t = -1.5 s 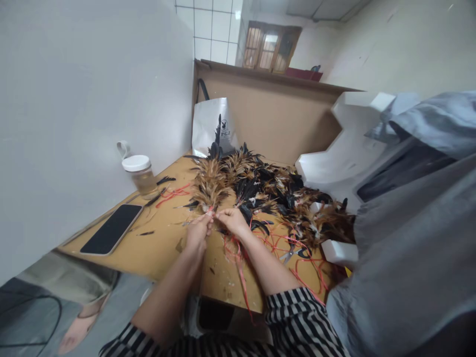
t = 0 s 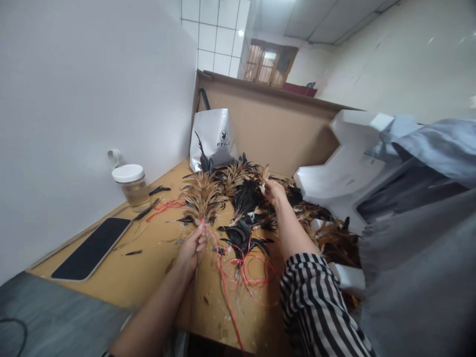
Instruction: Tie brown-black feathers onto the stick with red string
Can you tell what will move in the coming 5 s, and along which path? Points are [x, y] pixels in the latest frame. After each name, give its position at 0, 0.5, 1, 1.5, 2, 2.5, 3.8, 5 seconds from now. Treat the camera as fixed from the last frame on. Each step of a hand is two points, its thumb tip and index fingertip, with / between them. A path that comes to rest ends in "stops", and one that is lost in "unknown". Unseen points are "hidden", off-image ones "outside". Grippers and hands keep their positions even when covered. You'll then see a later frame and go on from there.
small brown feather tuft: [265, 177] [264, 205] [270, 196] [255, 205] [221, 211] [307, 219] [219, 214] hidden
right hand: [264, 180]/[264, 183] [270, 209]/[268, 205] [271, 187]/[272, 189] [258, 201]/[262, 205] [211, 216]/[213, 219] [299, 216]/[312, 209] [214, 227]/[218, 230] [212, 228]/[217, 231]

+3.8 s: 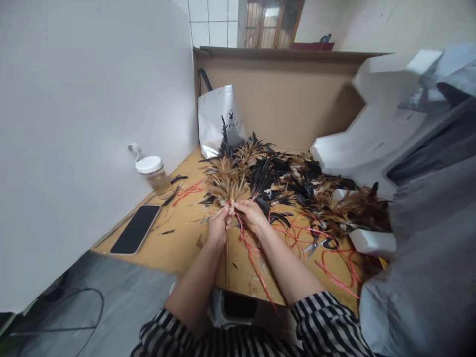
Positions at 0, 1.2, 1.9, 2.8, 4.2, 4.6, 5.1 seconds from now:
feather duster on a stick: [225, 180] [227, 180] [229, 181] [226, 181] [236, 175] [233, 180] [234, 180]
left hand: [231, 207]/[232, 208] [229, 207]/[230, 211] [230, 210]/[232, 213] [231, 209]/[230, 218] [237, 215]/[235, 205] [235, 206]/[236, 216] [237, 209]/[234, 217]
right hand: [234, 204]/[237, 207] [232, 206]/[236, 209] [231, 208]/[237, 210] [229, 208]/[234, 216] [232, 208]/[238, 213] stops

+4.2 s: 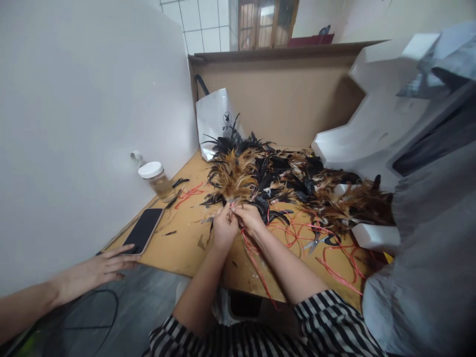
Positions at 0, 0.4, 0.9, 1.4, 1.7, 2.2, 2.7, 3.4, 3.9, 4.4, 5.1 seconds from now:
feather duster on a stick: [233, 176] [229, 181] [231, 180] [232, 179] [231, 179] [222, 180] stops
long red string: [249, 250] [248, 249] [251, 248] [249, 246] [247, 244] [265, 243] [248, 243] stops
curved brown feather tuft: hidden hidden hidden hidden hidden hidden hidden hidden hidden [278, 150] [275, 165]
left hand: [235, 214]/[232, 205] [232, 205]/[234, 215] [234, 208]/[232, 216] [238, 209]/[236, 213] [237, 208]/[234, 214] [228, 208]/[228, 209] stops
right hand: [230, 207]/[236, 213] [230, 209]/[235, 214] [231, 210]/[236, 214] [232, 209]/[236, 213] [232, 209]/[233, 214] [244, 221]/[244, 228] [294, 171]/[294, 173] [285, 176]/[284, 176] [271, 164]/[271, 160] [277, 152]/[277, 153] [275, 166]/[274, 166]

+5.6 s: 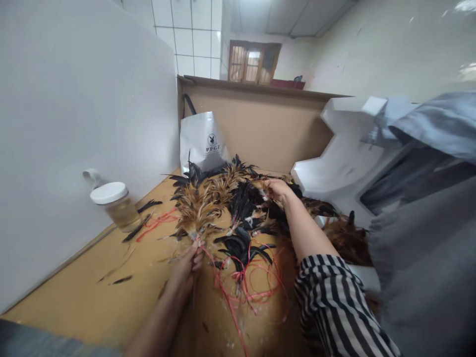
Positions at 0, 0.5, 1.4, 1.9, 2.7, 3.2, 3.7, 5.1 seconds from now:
curved brown feather tuft: [262, 187] [267, 203] [282, 194] [283, 204] [285, 221] hidden hidden hidden
right hand: [263, 187]/[262, 188] [267, 198]/[266, 198] [276, 185]/[282, 192] unknown

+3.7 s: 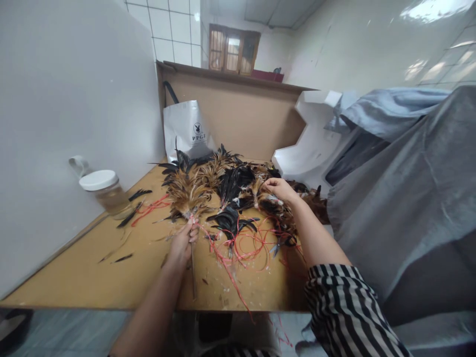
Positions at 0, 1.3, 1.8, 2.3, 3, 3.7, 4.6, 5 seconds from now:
feather duster on a stick: hidden [189, 192] [190, 192] [190, 194] [190, 193] [190, 192] [196, 192] [200, 189]
fluffy brown feather tuft: [258, 188] [257, 198] [241, 202] [207, 218] [199, 232] [197, 216] [197, 233] [200, 231]
right hand: [263, 186]/[264, 189] [257, 200]/[257, 201] [242, 200]/[240, 200] [205, 222]/[207, 223] [199, 231]/[193, 222] [268, 189]/[267, 189] [199, 233]/[195, 230] [205, 235]/[195, 235]

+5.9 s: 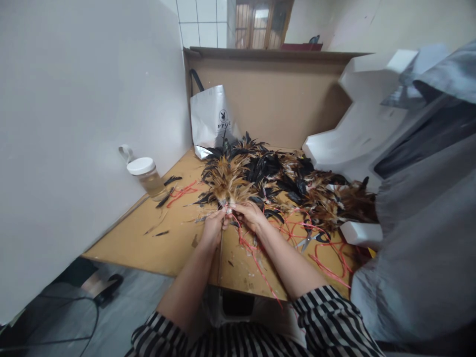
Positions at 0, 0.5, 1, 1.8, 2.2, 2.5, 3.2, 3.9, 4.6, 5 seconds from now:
feather duster on a stick: [225, 178] [227, 179] [227, 177] [227, 180] [229, 179] [227, 178] [232, 180] [235, 175] [231, 176] [221, 174]
right hand: [230, 205]/[232, 210] [226, 207]/[231, 208] [225, 207]/[231, 211] [228, 211]/[234, 215] [227, 210]/[233, 214] [226, 210]/[231, 219] [227, 212]/[228, 217] [229, 210]/[230, 213] [228, 208]/[228, 212] [258, 201]/[257, 206]

